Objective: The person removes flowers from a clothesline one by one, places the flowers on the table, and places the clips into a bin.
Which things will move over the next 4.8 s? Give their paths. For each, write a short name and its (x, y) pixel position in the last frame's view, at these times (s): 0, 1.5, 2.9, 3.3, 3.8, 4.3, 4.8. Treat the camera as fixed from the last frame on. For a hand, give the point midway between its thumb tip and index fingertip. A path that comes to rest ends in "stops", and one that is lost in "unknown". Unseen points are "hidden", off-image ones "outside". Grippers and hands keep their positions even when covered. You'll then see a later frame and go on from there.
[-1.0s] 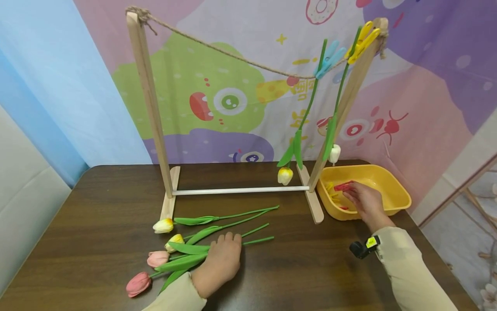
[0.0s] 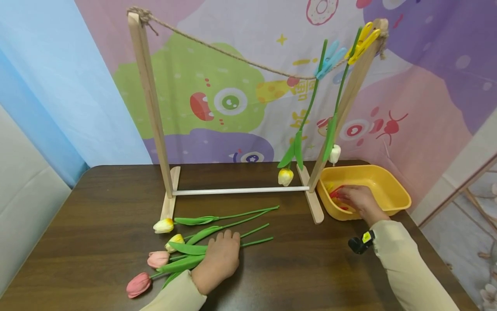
left hand: (234, 242) (236, 241) (238, 231) (243, 222) (250, 199) (258, 177) (266, 159)
right hand: (331, 188) (330, 195) (327, 179) (327, 170) (330, 160) (330, 151) (330, 139)

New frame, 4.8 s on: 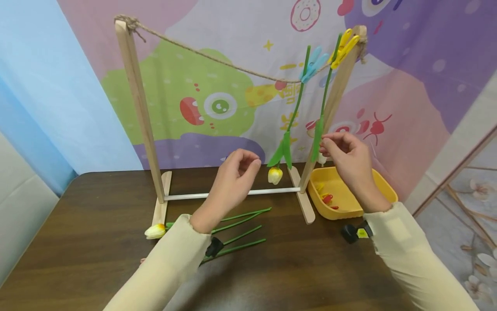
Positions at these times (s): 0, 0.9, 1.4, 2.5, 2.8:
left hand: (256, 161) (266, 134) (273, 122) (291, 112) (292, 108)
right hand: (317, 140) (314, 118) (321, 98) (322, 58) (322, 55)

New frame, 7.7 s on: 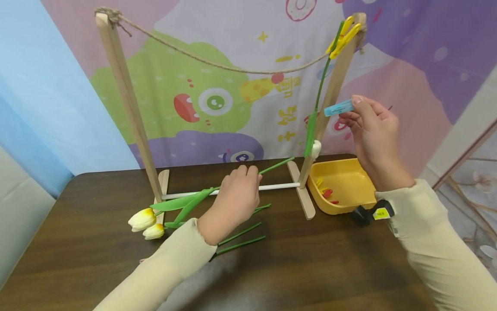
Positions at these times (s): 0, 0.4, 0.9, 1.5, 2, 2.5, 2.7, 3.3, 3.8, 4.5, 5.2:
blue clothespin: (339, 108) (344, 122) (348, 136) (345, 153) (346, 163) (344, 170) (343, 172) (340, 176) (338, 176) (334, 180) (336, 189)
yellow tulip: (217, 188) (211, 199) (208, 214) (203, 242) (200, 258) (197, 270) (199, 272) (204, 277) (205, 273) (205, 270) (202, 274)
left hand: (254, 179) (249, 191) (247, 203) (244, 229) (244, 243) (244, 253) (244, 255) (247, 257) (246, 254) (242, 254) (242, 254)
right hand: (342, 101) (345, 115) (350, 128) (346, 145) (345, 155) (344, 161) (343, 164) (341, 168) (339, 170) (334, 173) (336, 181)

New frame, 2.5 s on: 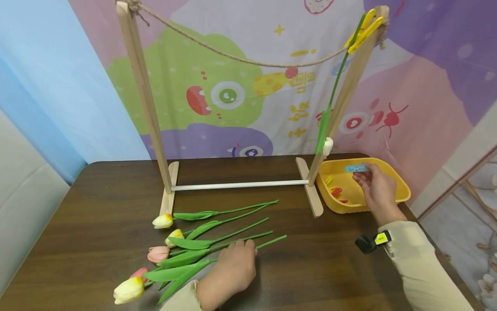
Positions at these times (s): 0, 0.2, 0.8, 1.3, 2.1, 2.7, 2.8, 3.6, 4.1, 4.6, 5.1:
blue clothespin: (356, 168) (355, 171) (352, 175) (350, 175) (345, 179) (346, 188) (346, 189) (343, 196) stops
yellow tulip: (207, 262) (207, 262) (211, 266) (213, 261) (215, 257) (229, 267) stops
left hand: (251, 247) (251, 250) (253, 252) (252, 248) (249, 248) (248, 249) (248, 249) (248, 241) (249, 230) (254, 205) (258, 185)
right hand: (356, 160) (355, 163) (352, 167) (350, 169) (344, 172) (346, 180) (345, 181) (342, 191) (344, 182) (347, 162) (343, 148)

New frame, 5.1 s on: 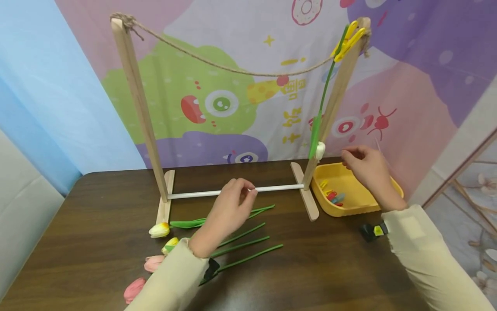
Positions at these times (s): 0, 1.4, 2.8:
white tulip: (321, 107) (321, 107) (328, 115)
left hand: (253, 190) (287, 116) (326, 90)
right hand: (335, 151) (357, 75) (351, 27)

